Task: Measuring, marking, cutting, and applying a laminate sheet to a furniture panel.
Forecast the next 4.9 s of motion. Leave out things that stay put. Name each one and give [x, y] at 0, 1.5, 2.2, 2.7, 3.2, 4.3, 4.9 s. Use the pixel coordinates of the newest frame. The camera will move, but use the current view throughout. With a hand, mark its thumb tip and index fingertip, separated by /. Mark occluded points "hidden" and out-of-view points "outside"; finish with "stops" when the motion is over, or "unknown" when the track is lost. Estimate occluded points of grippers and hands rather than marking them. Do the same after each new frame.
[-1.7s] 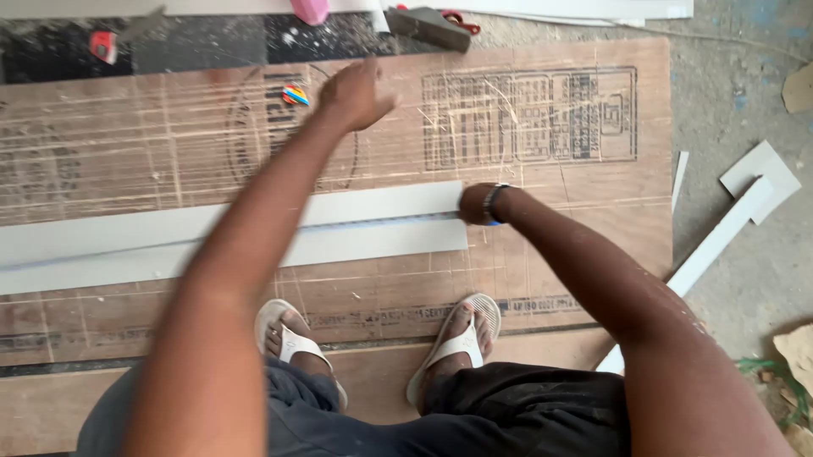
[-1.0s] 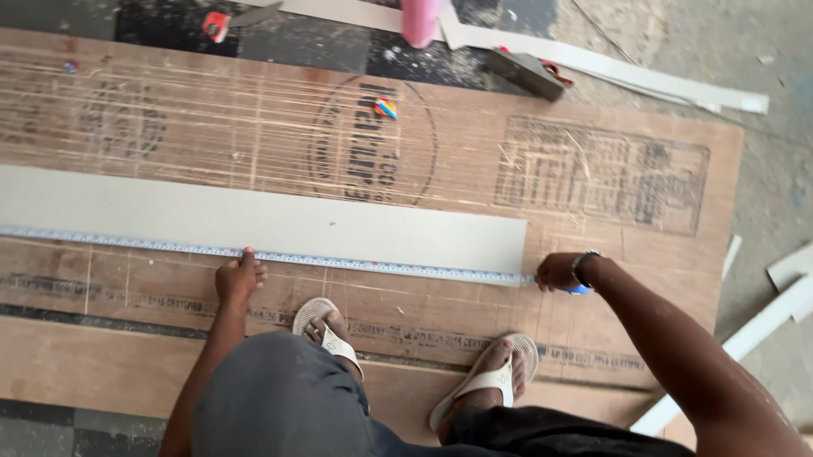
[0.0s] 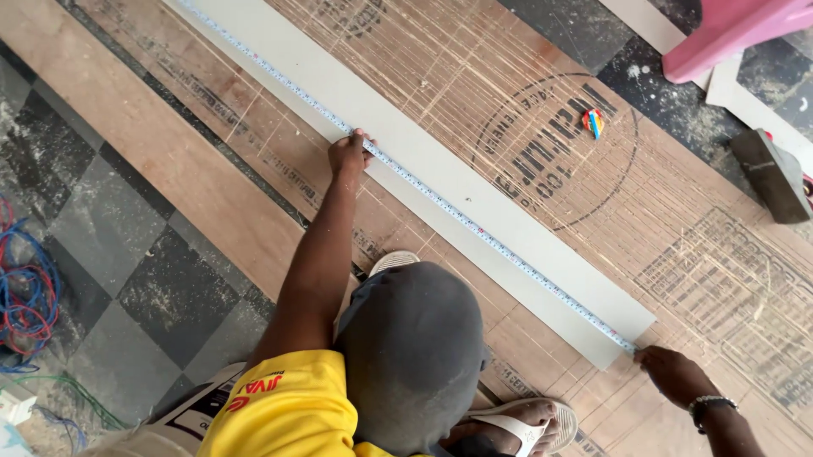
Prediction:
blue and white tape measure: [650, 358] [606, 330] [601, 335] [553, 294] [558, 301] [705, 440] [727, 437]
long wide off-white laminate strip: [394, 159] [456, 187] [408, 250] stops
left hand: [361, 128]/[370, 138] [360, 126]/[364, 132] [335, 114]/[339, 122] [331, 114]/[337, 119] [337, 123]/[341, 125] [514, 158]/[510, 141] [669, 387]/[680, 316]
right hand: [644, 358]/[638, 360] [597, 325]/[598, 337] [600, 337]/[599, 337] [550, 292]/[550, 294] [554, 298]/[556, 300] [694, 427]/[695, 432] [693, 420]/[702, 424]

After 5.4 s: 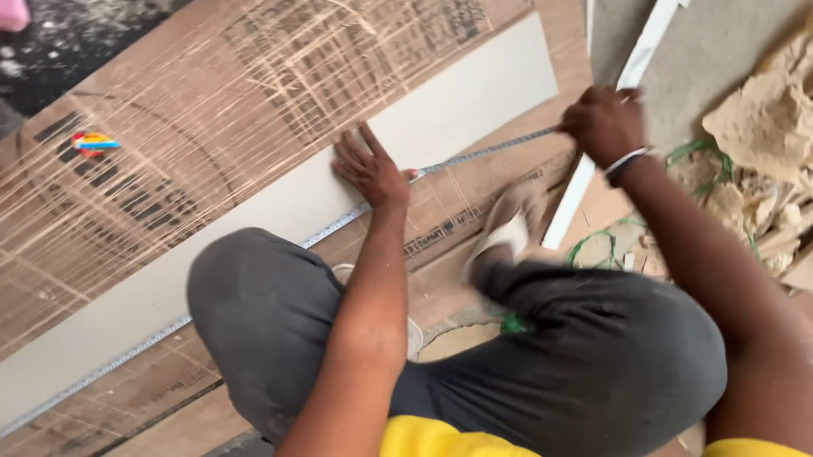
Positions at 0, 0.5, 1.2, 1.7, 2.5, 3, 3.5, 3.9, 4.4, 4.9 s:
blue and white tape measure: [582, 124] [567, 72] [569, 74] stops
teal pencil: hidden hidden hidden hidden [587, 95] [529, 110] stops
left hand: [420, 172]/[356, 125] [418, 172]/[357, 124] [563, 142]/[545, 89] [561, 152]/[550, 93] [560, 151]/[554, 96] [545, 144]/[536, 123] stops
right hand: [561, 129]/[570, 127] [553, 82]/[562, 71] [553, 85]/[561, 79] [606, 60]/[614, 37] [568, 102]/[555, 99] [510, 113]/[515, 114] stops

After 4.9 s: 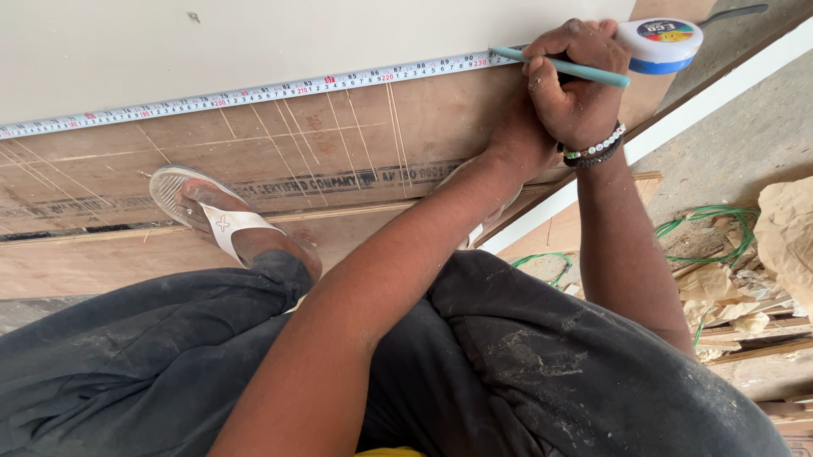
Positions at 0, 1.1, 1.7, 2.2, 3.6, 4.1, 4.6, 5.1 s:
blue and white tape measure: [661, 44] outside outside outside outside outside outside [644, 66]
teal pencil: [561, 66] outside outside outside outside outside outside [565, 72]
left hand: [558, 131]/[561, 94] [600, 111]/[598, 17] [597, 61]/outside [593, 62]/outside [589, 66]/outside [592, 63]/outside [596, 60]/outside [567, 138]/[572, 96]
right hand: [538, 54]/[537, 61] outside outside outside outside outside outside [541, 54]/[535, 52]

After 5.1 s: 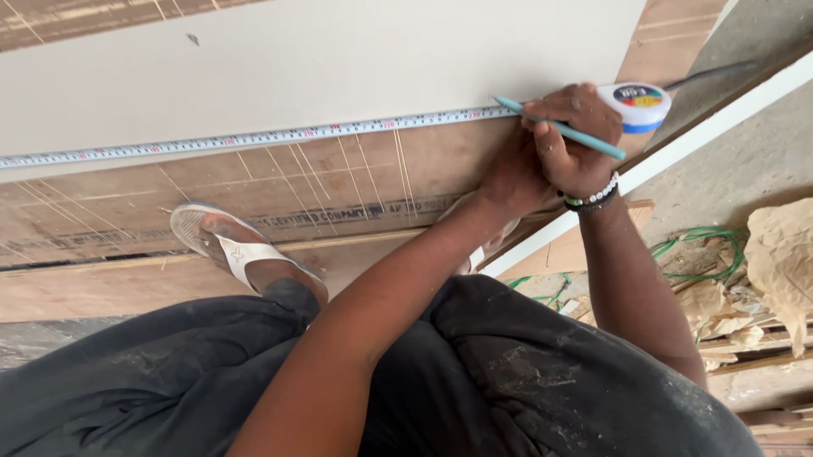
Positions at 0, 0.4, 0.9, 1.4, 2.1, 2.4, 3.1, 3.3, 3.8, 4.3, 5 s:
blue and white tape measure: [635, 107] [642, 98] [648, 89] [644, 91] [579, 149] [524, 190] [323, 193] [332, 176] [384, 192] [428, 205] [223, 63]
teal pencil: [560, 128] [562, 118] [570, 112] [568, 118] [606, 151] [543, 202] [316, 200] [334, 184] [388, 202] [442, 213] [211, 50]
left hand: [564, 170]/[568, 132] [562, 167]/[567, 123] [564, 167]/[574, 118] [567, 164]/[571, 114] [509, 156]/[530, 110] [387, 176]/[368, 167] [256, 187]/[254, 204] [245, 183]/[245, 199] [254, 197]/[243, 195] [292, 173]/[258, 165] [187, 57]/[201, 49]
right hand: [537, 114]/[532, 109] [537, 107]/[532, 100] [542, 102]/[540, 96] [544, 109]/[538, 96] [560, 160]/[589, 128] [488, 214]/[505, 175] [280, 234]/[283, 181] [289, 220]/[296, 168] [341, 233]/[350, 179] [414, 230]/[422, 188] [156, 90]/[176, 23]

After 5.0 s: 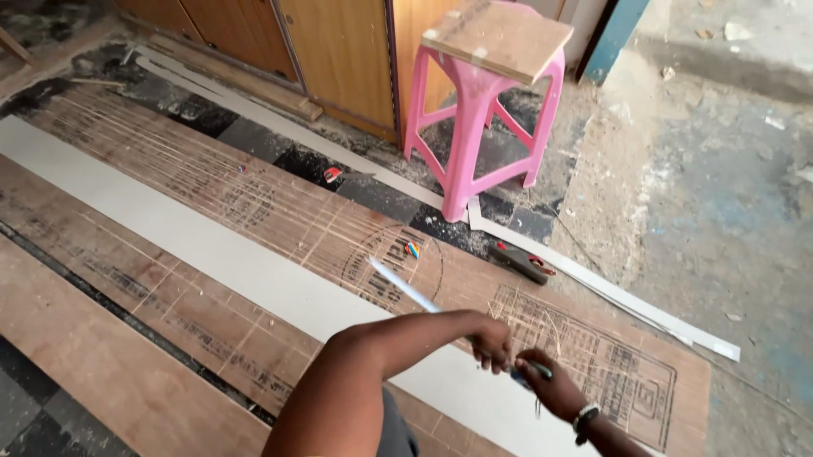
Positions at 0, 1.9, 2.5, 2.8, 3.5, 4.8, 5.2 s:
blue and white tape measure: [525, 374] [441, 265] stops
long wide off-white laminate strip: [254, 273] [254, 273] [480, 441] [459, 438] [414, 394] [381, 401] [382, 405]
left hand: [510, 366]/[503, 369] [490, 336]/[496, 307] [502, 335]/[507, 308] [501, 334]/[505, 307] [493, 327]/[497, 303] outside/[524, 425] outside
right hand: [521, 364]/[521, 359] outside outside outside outside outside outside

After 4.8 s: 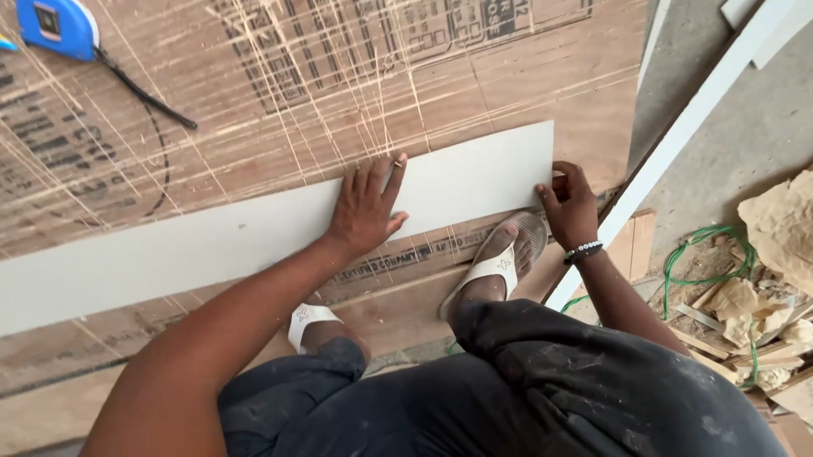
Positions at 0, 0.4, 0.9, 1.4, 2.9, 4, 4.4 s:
long wide off-white laminate strip: [267, 232] [271, 232] [78, 294] stops
white-faced wooden straightedge: [663, 155] [663, 155] [676, 147] [707, 232] [440, 117] [440, 117] [436, 140]
red utility knife: hidden hidden hidden hidden hidden outside [506, 117]
left hand: [406, 219]/[401, 158] [415, 241]/[426, 182] [420, 243]/[434, 181] [389, 170]/[400, 109] [317, 144]/[308, 82] outside [415, 201]/[409, 161]
right hand: [540, 188]/[552, 168] [541, 188]/[555, 167] [582, 238]/[631, 239] [666, 273]/[668, 264] [362, 162]/[372, 129] [320, 202]/[304, 122] [481, 144]/[469, 137]

